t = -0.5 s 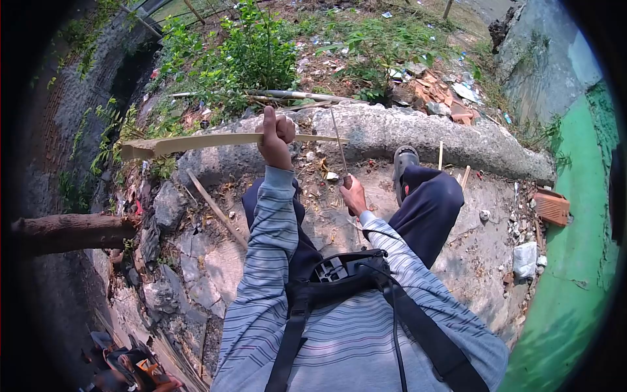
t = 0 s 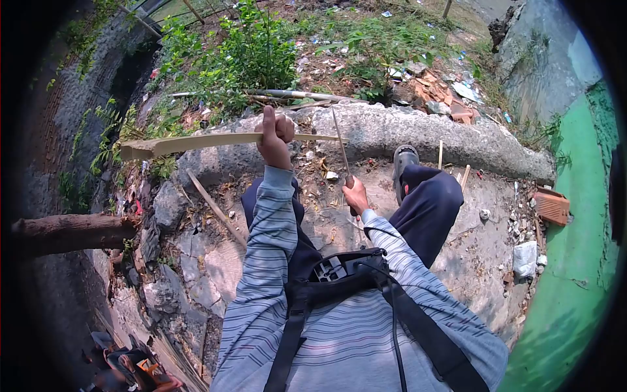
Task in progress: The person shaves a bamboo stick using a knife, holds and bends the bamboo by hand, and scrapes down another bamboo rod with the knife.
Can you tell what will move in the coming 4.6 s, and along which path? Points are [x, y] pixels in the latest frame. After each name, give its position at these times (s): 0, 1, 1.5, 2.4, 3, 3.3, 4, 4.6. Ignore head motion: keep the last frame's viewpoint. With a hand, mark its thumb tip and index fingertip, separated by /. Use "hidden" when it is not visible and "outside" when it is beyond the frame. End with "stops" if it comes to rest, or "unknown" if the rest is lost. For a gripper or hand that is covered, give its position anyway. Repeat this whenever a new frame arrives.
long flat bamboo strip: [235, 139] [237, 154] [240, 147] [223, 150] [218, 149] [216, 146] [220, 149] [221, 150]
long knife with dark handle: [342, 150] [329, 132] [337, 134] [334, 99] [322, 125] [319, 119] [324, 123] [334, 126]
left hand: [263, 108]/[271, 138] [257, 119]/[269, 148] [265, 112]/[274, 140] [252, 121]/[263, 151] [246, 116]/[261, 143] [250, 113]/[262, 140] stops
right hand: [344, 186]/[347, 184] [333, 165]/[338, 165] [338, 164]/[341, 163] [340, 138]/[345, 137] [329, 159]/[336, 159] [328, 156]/[334, 156] [332, 158]/[338, 158] [338, 159]/[341, 160]

